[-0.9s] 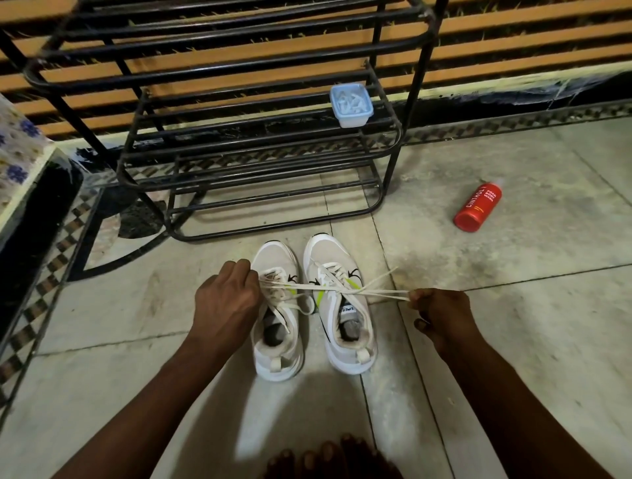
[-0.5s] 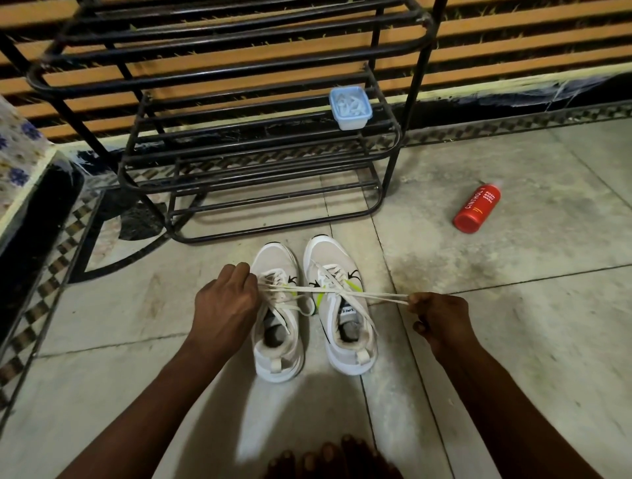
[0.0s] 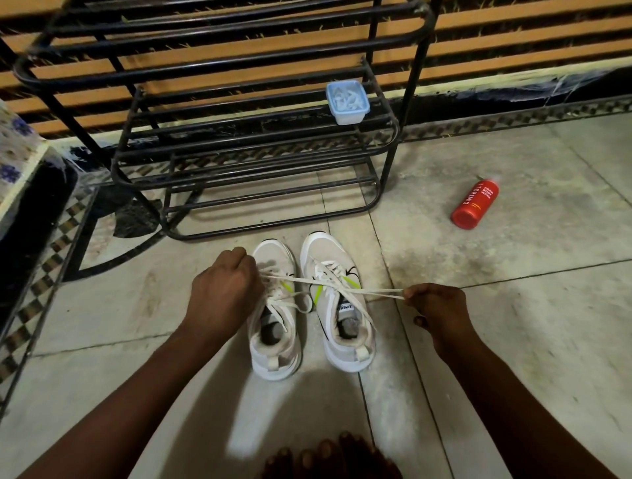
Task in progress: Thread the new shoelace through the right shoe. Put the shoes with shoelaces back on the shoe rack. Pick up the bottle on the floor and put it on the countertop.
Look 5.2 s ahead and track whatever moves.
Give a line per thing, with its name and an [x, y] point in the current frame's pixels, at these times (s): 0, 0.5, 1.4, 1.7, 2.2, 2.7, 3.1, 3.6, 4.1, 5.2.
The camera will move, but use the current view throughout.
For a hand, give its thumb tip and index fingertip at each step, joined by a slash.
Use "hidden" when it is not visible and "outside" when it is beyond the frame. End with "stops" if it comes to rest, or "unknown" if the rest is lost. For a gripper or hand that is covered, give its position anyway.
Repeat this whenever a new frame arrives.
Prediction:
white sneaker (left-foot): [275, 310] [275, 310] [265, 308] [243, 262] [185, 169] [130, 48] outside outside outside outside
white sneaker (right-foot): [337, 302] [337, 302] [334, 298] [319, 260] [305, 148] [283, 32] outside outside outside outside
white shoelace: [338, 286] [338, 280] [325, 258] [297, 199] [265, 19] outside outside outside outside outside
left hand: [250, 284]/[244, 282] [299, 298]/[297, 259] [252, 349]/[267, 339] [249, 304]/[237, 292] [181, 203]/[143, 184] [78, 16]/outside outside outside outside [471, 143]/[469, 123]
right hand: [410, 301]/[404, 295] [378, 302]/[381, 295] [342, 329]/[344, 315] [335, 291]/[325, 264] [306, 138]/[288, 75] outside outside outside outside [492, 136]/[495, 127]

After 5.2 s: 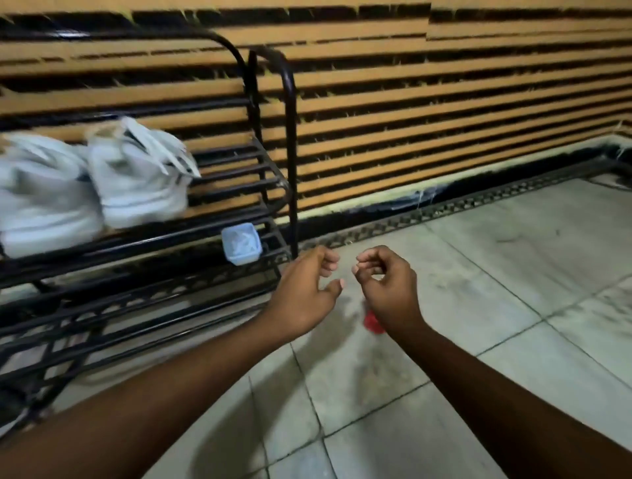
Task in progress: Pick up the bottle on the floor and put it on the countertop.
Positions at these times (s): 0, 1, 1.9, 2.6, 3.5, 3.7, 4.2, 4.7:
red body wash pump bottle: [373, 322] [387, 280] hidden hidden hidden hidden hidden hidden
left hand: [342, 280]/[337, 262] [393, 290]/[386, 288] unknown
right hand: [361, 268]/[360, 261] [384, 257]/[392, 272] unknown

